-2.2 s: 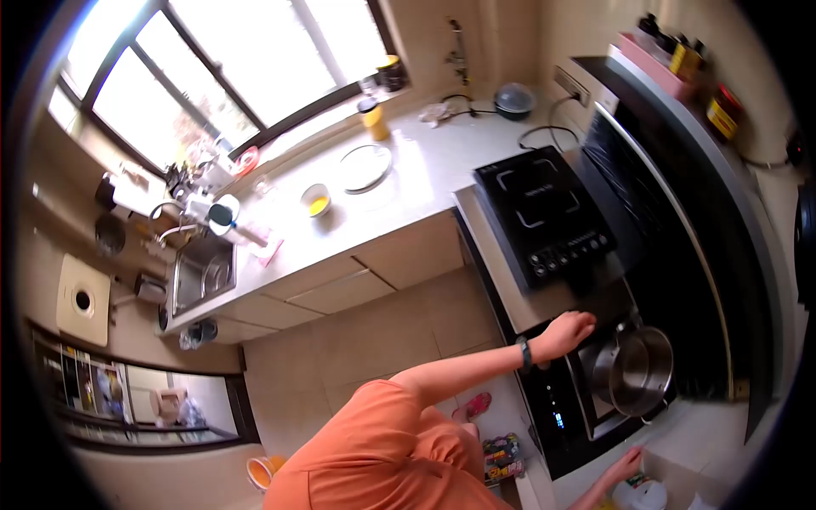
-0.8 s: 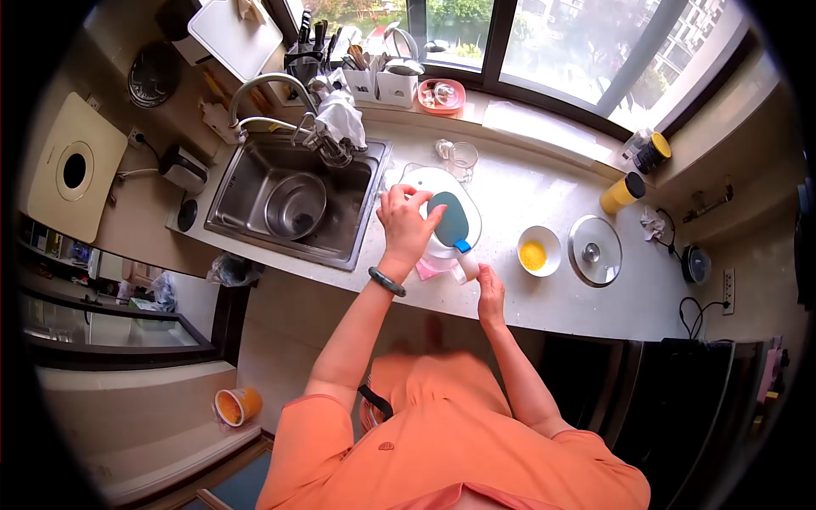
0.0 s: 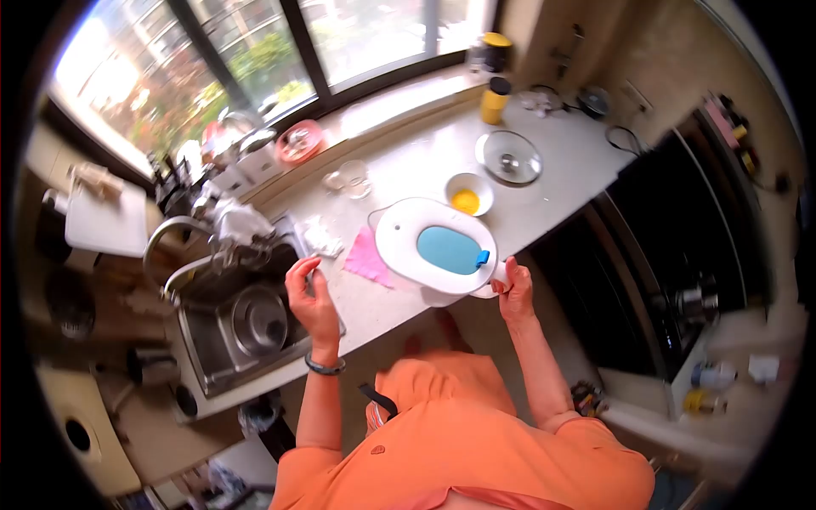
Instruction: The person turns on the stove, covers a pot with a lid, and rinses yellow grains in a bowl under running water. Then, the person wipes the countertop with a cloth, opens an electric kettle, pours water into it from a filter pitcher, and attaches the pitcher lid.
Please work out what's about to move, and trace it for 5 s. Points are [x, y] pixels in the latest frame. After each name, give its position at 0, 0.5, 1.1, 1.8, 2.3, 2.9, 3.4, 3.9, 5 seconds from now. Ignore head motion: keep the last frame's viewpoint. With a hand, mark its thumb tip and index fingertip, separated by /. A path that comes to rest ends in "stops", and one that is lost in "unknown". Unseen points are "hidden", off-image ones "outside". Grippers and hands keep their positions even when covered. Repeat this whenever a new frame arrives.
white water filter pitcher with blue lid: [433, 251] [675, 345] [730, 347] [737, 324] [741, 322] stops
left hand: [318, 273]/[317, 264] [547, 262]/[553, 256] [659, 267]/[662, 266] [696, 232]/[697, 233] [701, 239]/[702, 240] [697, 236]/[698, 237] [697, 237]/[698, 238] [698, 238]/[699, 239] [700, 254]/[700, 256]
right hand: [515, 257]/[501, 283] [689, 386]/[670, 396] [748, 361]/[740, 372] [751, 336]/[746, 346] [751, 333]/[748, 344] [754, 329]/[750, 341] [754, 328]/[751, 340] stops

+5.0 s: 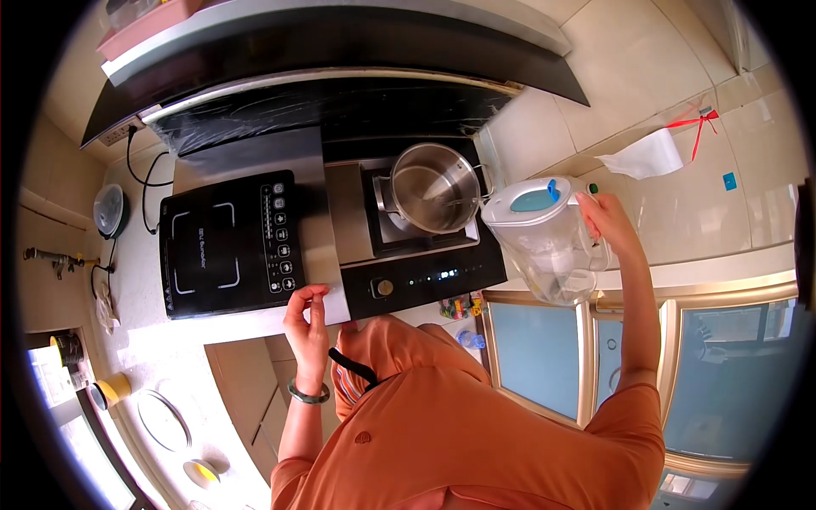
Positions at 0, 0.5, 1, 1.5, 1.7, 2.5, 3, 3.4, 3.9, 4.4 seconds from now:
white water filter pitcher with blue lid: [541, 238] [539, 236] [538, 237] [539, 239] [538, 240] [536, 243] [551, 237] [558, 253] [533, 322] [563, 294]
right hand: [579, 196]/[593, 223] [576, 192]/[588, 219] [572, 194]/[585, 219] [571, 194]/[584, 221] [570, 196]/[584, 222] [567, 196]/[582, 223] [615, 208]/[610, 233] [636, 235]/[625, 253] [620, 280]/[613, 300] [629, 244]/[624, 261]

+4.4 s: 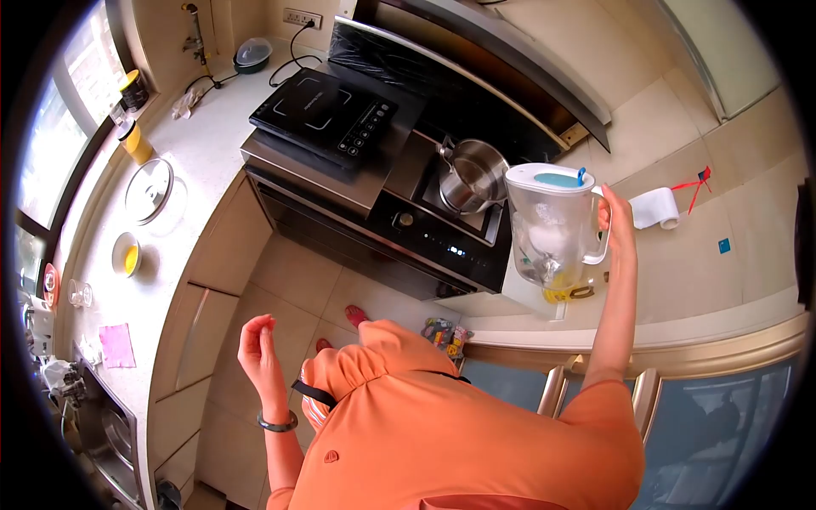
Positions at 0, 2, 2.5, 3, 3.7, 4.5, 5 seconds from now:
white water filter pitcher with blue lid: [551, 224] [549, 186] [560, 193] [466, 212] [107, 349] [83, 343] [87, 338]
left hand: [265, 326]/[269, 320] [321, 248]/[325, 243] [310, 278]/[315, 271] [218, 423]/[217, 416] outside/[200, 508] [109, 443]/[107, 437] [104, 447]/[102, 441]
right hand: [607, 184]/[605, 206] [576, 142]/[582, 162] [611, 181]/[607, 199] [574, 228]/[559, 257] [102, 312]/[117, 326] [80, 313]/[90, 325] [90, 405]/[89, 403]

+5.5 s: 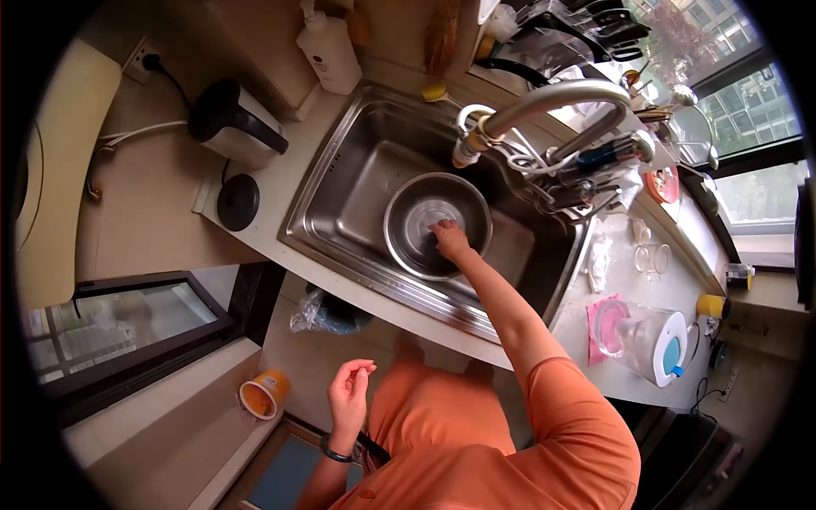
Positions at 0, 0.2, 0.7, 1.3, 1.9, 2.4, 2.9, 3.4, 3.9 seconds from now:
steel wool scrubber: [433, 235] [435, 238] [458, 245] [543, 249] [567, 232] [584, 220] [584, 220] [584, 220] hidden
small crumpled white cloth: [598, 261] [598, 261] [598, 261] [598, 261] [598, 261] [598, 261] [574, 271] [567, 262] [619, 345]
left hand: [365, 369]/[372, 363] [348, 329]/[355, 323] [443, 245]/[441, 247] [541, 252]/[534, 247] [576, 203]/[572, 204] [548, 260]/[540, 250] [569, 277]/[570, 276] [591, 255]/[576, 256] [583, 377]/[581, 365]
right hand: [438, 247]/[433, 230] [435, 244]/[437, 237] [471, 255]/[471, 257] [548, 256]/[549, 252] [596, 202]/[595, 202] [579, 270]/[583, 268] [584, 288]/[576, 287] [558, 383]/[559, 377] [577, 490]/[563, 493]

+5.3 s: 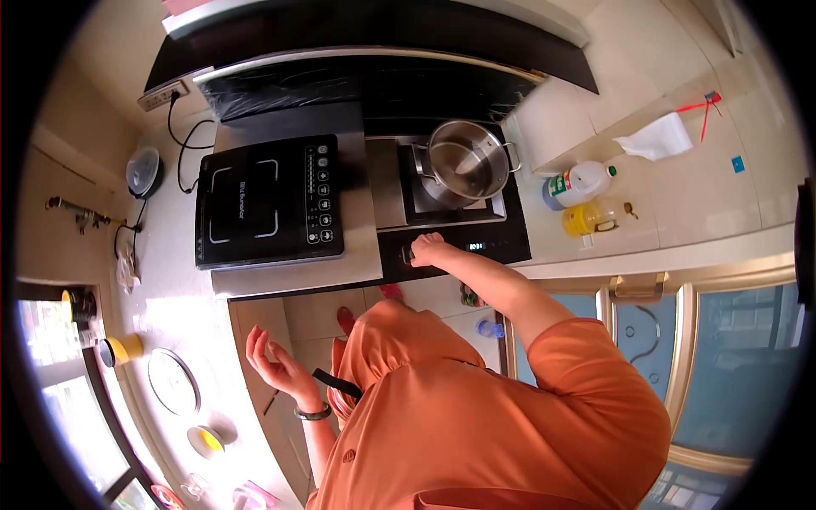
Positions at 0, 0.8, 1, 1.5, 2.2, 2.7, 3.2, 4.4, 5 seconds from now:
left hand: [268, 346]/[265, 334] [266, 329]/[267, 317] [268, 316]/[271, 303] [287, 298]/[291, 286] [308, 298]/[314, 287] [315, 302]/[323, 291] [318, 302]/[326, 294] [327, 297]/[336, 290] [331, 294]/[340, 286]
right hand: [414, 263]/[419, 252] [412, 254]/[414, 257] [412, 254]/[413, 258] [413, 257]/[413, 259] [413, 257]/[413, 258] [410, 253]/[412, 258] [413, 252]/[417, 249] [453, 278]/[460, 263] [453, 282]/[460, 265]

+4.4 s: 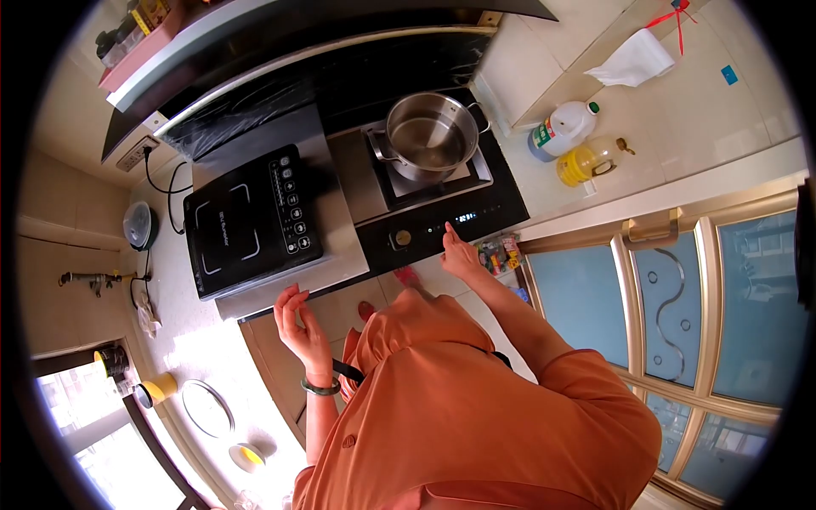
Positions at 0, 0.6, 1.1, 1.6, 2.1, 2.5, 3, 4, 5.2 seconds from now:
round metal stove knob: [402, 237] [402, 237] [402, 237] [402, 237] [402, 237] [402, 237] [402, 237] [404, 231] [425, 225]
left hand: [300, 305]/[305, 296] [303, 301]/[309, 292] [303, 300]/[309, 292] [306, 298]/[312, 290] [316, 286]/[322, 278] [329, 251]/[334, 238] [353, 187]/[355, 177] [367, 180]/[371, 172] [365, 154]/[362, 149]
right hand: [446, 256]/[450, 239] [446, 259]/[451, 241] [446, 263]/[449, 246] [444, 263]/[447, 252] [455, 253]/[457, 245] [507, 193]/[509, 193] [467, 195]/[474, 192] [401, 236]/[405, 236] [502, 139]/[503, 142]

